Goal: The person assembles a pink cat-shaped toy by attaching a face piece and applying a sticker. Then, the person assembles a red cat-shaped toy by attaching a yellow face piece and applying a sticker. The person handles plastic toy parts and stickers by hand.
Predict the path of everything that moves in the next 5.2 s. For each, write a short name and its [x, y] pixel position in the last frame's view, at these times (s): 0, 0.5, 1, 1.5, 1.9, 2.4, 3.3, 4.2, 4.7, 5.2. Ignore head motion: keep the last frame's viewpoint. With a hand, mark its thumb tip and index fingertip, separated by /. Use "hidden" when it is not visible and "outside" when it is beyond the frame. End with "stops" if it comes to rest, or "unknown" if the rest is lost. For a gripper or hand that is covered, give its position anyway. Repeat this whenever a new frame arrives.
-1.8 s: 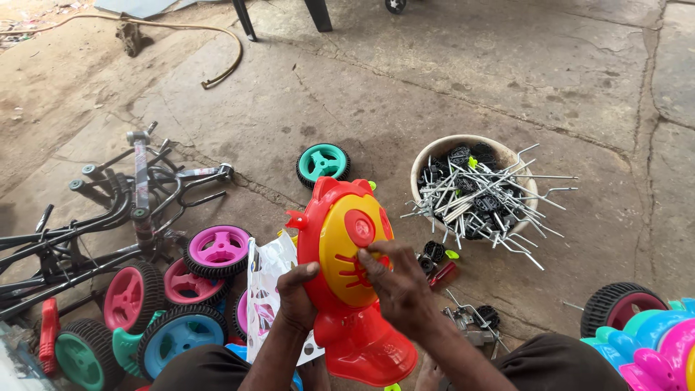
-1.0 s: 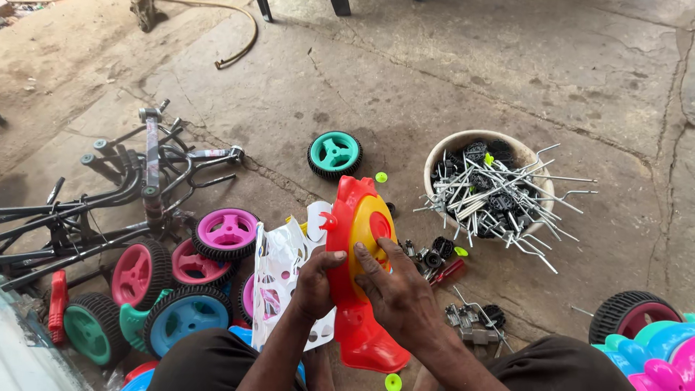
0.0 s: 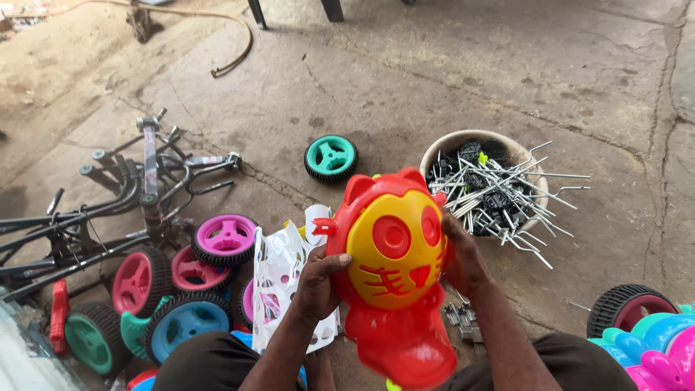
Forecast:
red cat toy with yellow face: [391, 269] [371, 278] [377, 271] [375, 274] [379, 270] [389, 277] [369, 236] [349, 220] stops
left hand: [346, 259]/[362, 241] [319, 234]/[324, 225] [328, 246]/[332, 228] [327, 258]/[328, 241] [340, 255]/[323, 218] [348, 256]/[338, 238] [353, 250]/[352, 233] [360, 258]/[360, 238] [349, 252]/[349, 243] [358, 255]/[357, 246]
right hand: [441, 217]/[430, 203] [417, 233]/[413, 217] [441, 237]/[434, 218] [440, 244]/[434, 217] [433, 243]/[438, 213] [430, 231]/[438, 206] [376, 258]/[383, 247] [410, 235]/[394, 240] [411, 237]/[395, 240] [409, 242]/[396, 245]

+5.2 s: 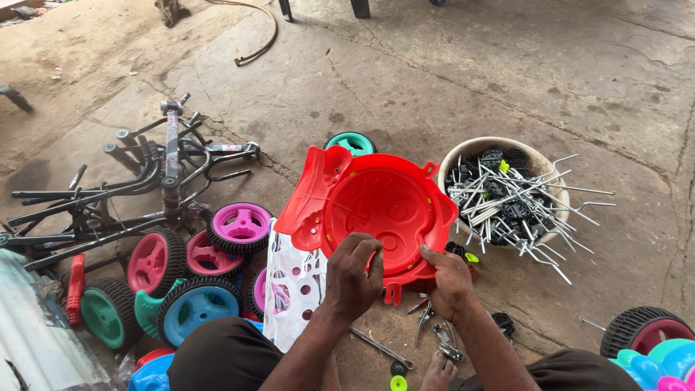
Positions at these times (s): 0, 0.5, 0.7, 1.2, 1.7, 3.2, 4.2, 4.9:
red cat toy with yellow face: [371, 217] [383, 206] [387, 205] [390, 200] [390, 192] [408, 268] [383, 267] [382, 274]
left hand: [379, 254]/[379, 245] [391, 279]/[401, 264] [398, 291]/[393, 257] [403, 279]/[404, 250] [387, 261]/[395, 238] [335, 225]/[326, 209] [339, 227]/[381, 214] [341, 233]/[380, 222]
right hand: [428, 245]/[414, 246] [437, 241]/[424, 243] [440, 241]/[426, 241] [431, 242]/[425, 242] [435, 237]/[423, 229] [460, 237]/[455, 225] [415, 249]/[443, 209] [414, 264]/[404, 245]

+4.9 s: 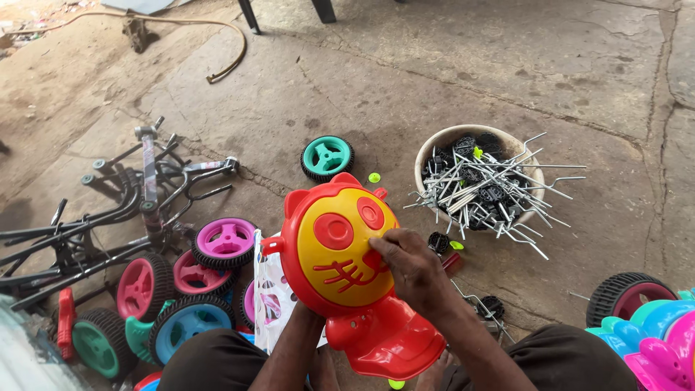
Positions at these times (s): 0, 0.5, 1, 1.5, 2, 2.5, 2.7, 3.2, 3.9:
red cat toy with yellow face: [356, 272] [341, 264] [348, 266] [350, 268] [345, 271] [345, 272] [346, 270] [351, 266] [339, 259]
left hand: [311, 236]/[351, 221] [309, 233]/[348, 218] [314, 226]/[350, 211] [315, 220]/[349, 206] [314, 224]/[346, 207] [309, 223]/[344, 204] [320, 219]/[348, 201] [332, 228]/[352, 209] [312, 220]/[334, 196]
right hand: [386, 259]/[373, 241] [364, 269]/[357, 244] [366, 274]/[366, 243] [370, 269]/[357, 253] [360, 279]/[355, 252] [349, 284]/[341, 261] [350, 281]/[344, 259] [355, 272]/[365, 253] [358, 279]/[349, 267]

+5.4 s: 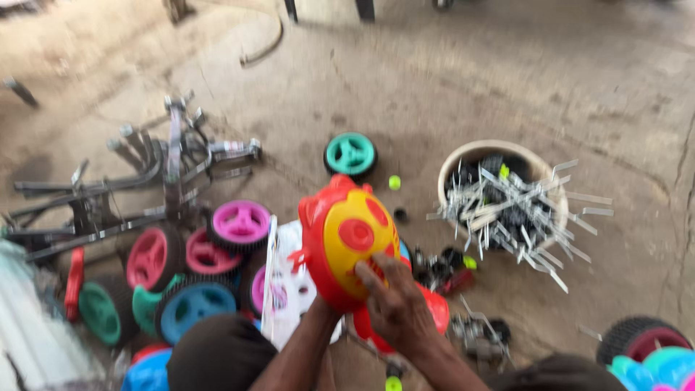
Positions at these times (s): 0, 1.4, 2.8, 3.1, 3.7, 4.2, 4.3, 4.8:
red cat toy with yellow face: [361, 263] [366, 255] [373, 273] [365, 294] [366, 293] [365, 298] [364, 300] [360, 293]
left hand: [344, 222]/[364, 198] [344, 216]/[378, 199] [367, 224]/[389, 208] [344, 237]/[367, 222] [335, 252]/[360, 238] [341, 247]/[368, 238] [341, 247]/[367, 238] [334, 246]/[364, 239]
right hand: [375, 293]/[359, 262] [370, 271]/[387, 235] [377, 274]/[375, 235] [386, 264]/[395, 238] [399, 269]/[397, 223] [394, 260]/[400, 234] [392, 261]/[400, 236] [407, 249]/[407, 228]

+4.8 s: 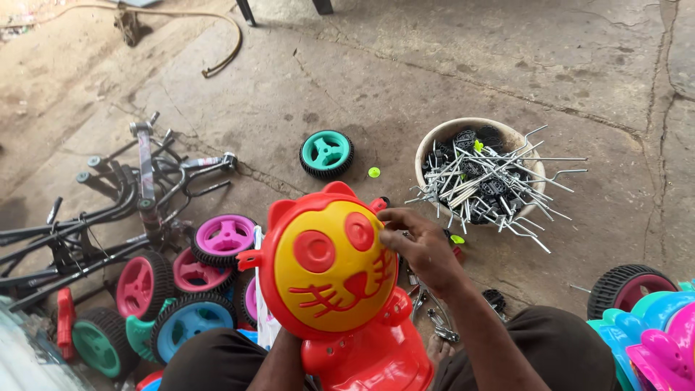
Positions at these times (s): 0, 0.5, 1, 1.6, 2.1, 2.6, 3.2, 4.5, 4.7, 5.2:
red cat toy with yellow face: [341, 289] [301, 302] [317, 283] [295, 298] [331, 305] [359, 271] stops
colorful sticker sheet: [263, 304] [263, 304] [263, 304] [263, 304] [263, 304] [263, 304] [273, 248] [388, 262] [372, 243] [365, 236]
left hand: [312, 246]/[342, 235] [311, 239]/[344, 231] [314, 235]/[351, 230] [315, 233]/[355, 231] [310, 236]/[351, 235] [308, 235]/[329, 245] [339, 274]/[300, 263] [348, 282]/[355, 256] [343, 246]/[362, 239] [337, 229]/[341, 230]
right hand: [381, 239]/[380, 217] [370, 282]/[370, 238] [363, 285]/[368, 235] [372, 279]/[349, 263] [415, 230]/[406, 218] [413, 241]/[407, 232] [434, 236]/[425, 236] [448, 215]/[435, 207] [449, 233]/[436, 215] [433, 228]/[425, 220]

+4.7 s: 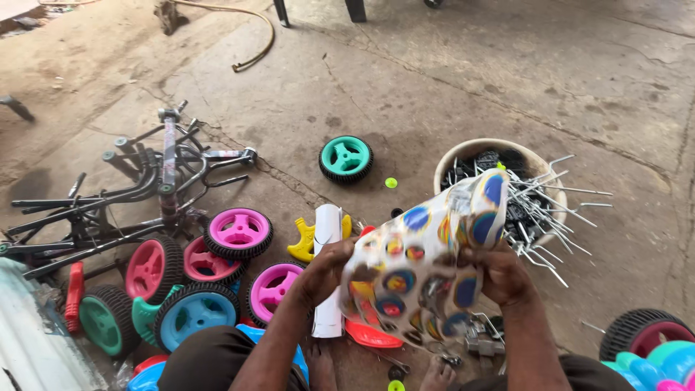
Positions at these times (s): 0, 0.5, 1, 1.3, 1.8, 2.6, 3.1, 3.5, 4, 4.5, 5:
red cat toy with yellow face: [369, 315] [369, 315] [369, 315] [369, 315] [369, 315] [369, 315] [369, 315] [369, 315] [369, 315] [384, 277] [375, 258]
colorful sticker sheet: [421, 264] [405, 260] [403, 244] [405, 247] [332, 202] [391, 264] [392, 269] [365, 295] [272, 227] [255, 197] [255, 197]
small colorful logo sticker: hidden hidden hidden hidden hidden [387, 242] [400, 244] [408, 228] [426, 221] [413, 225] [405, 252]
left hand: [359, 254]/[377, 250] [352, 236]/[355, 237] [355, 240]/[356, 236] [361, 245]/[364, 244] [305, 212]/[310, 221] [384, 252]/[392, 250] [391, 255]/[385, 261] [366, 250]/[373, 252] [215, 220]/[219, 227] [350, 307]/[345, 324] [366, 290]/[367, 280]
right hand: [466, 253]/[454, 234] [450, 247]/[441, 238] [458, 233]/[457, 223] [461, 231]/[461, 222] [459, 225]/[465, 214] [393, 257]/[393, 242] [409, 247]/[404, 245] [425, 236]/[419, 235] [448, 234]/[442, 231] [433, 233]/[427, 230] [426, 248]/[422, 243]

